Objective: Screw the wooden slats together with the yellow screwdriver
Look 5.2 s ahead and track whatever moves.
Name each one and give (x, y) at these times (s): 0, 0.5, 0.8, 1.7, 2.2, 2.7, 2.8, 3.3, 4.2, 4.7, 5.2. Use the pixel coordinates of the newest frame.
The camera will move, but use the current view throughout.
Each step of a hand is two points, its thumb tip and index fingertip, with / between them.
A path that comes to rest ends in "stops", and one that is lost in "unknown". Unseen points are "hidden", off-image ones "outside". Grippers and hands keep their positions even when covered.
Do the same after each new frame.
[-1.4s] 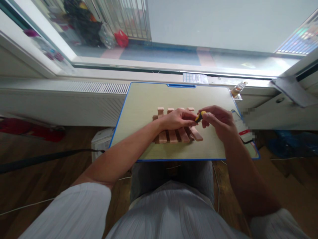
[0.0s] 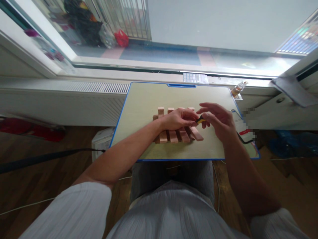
right hand: (202, 115)/(201, 110) (204, 116)/(204, 116) (199, 119)/(205, 118) (200, 118)/(209, 119) (203, 116)/(200, 116) (200, 116)/(208, 121) (202, 116)/(207, 114) (203, 114)/(204, 116) (200, 117)/(200, 117) (201, 116)/(199, 113) (199, 118)/(208, 118)

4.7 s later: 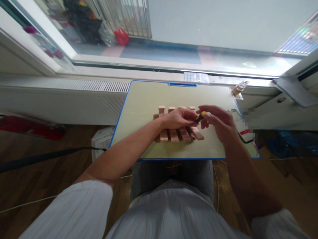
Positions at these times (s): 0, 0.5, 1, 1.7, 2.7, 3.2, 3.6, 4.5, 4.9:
right hand: (202, 115)/(200, 112) (200, 117)/(209, 118) (204, 114)/(201, 113) (204, 115)/(203, 110) (201, 115)/(202, 111) (203, 115)/(204, 115) (201, 115)/(204, 113) (198, 116)/(202, 114) (202, 116)/(200, 114)

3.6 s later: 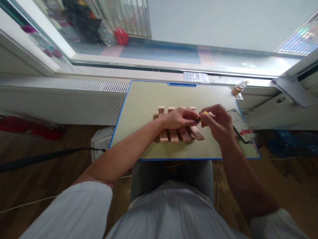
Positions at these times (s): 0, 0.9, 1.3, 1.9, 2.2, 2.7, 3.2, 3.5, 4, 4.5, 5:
right hand: (201, 115)/(204, 113) (199, 116)/(202, 114) (202, 116)/(200, 114) (200, 116)/(202, 112) (203, 115)/(198, 112) (198, 115)/(203, 115) (204, 114)/(199, 110) (202, 114)/(202, 113) (199, 115)/(205, 115) (202, 114)/(200, 114) (200, 114)/(205, 114)

